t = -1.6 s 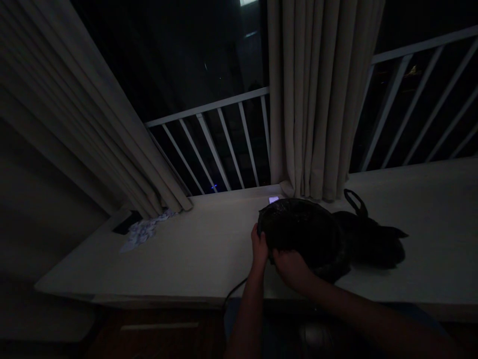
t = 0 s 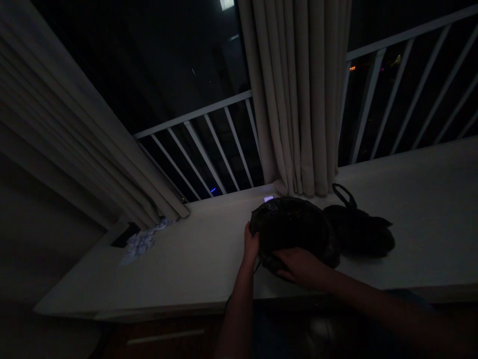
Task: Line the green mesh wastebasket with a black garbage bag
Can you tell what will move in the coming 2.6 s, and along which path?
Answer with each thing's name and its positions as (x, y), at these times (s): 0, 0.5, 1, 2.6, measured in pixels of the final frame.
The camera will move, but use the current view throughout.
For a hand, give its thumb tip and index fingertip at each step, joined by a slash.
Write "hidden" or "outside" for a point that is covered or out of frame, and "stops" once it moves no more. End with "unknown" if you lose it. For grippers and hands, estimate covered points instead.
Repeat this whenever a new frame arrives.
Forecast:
green mesh wastebasket: (294, 241) (293, 240) (291, 240) (311, 260)
black garbage bag liner: (294, 234) (293, 234) (291, 235) (309, 254)
left hand: (257, 231)/(250, 220) (256, 220)/(248, 211) (260, 216)/(253, 212) (265, 242)/(265, 245)
right hand: (280, 272)/(274, 256) (289, 275)/(280, 255) (320, 273)/(303, 255) (335, 295)/(319, 275)

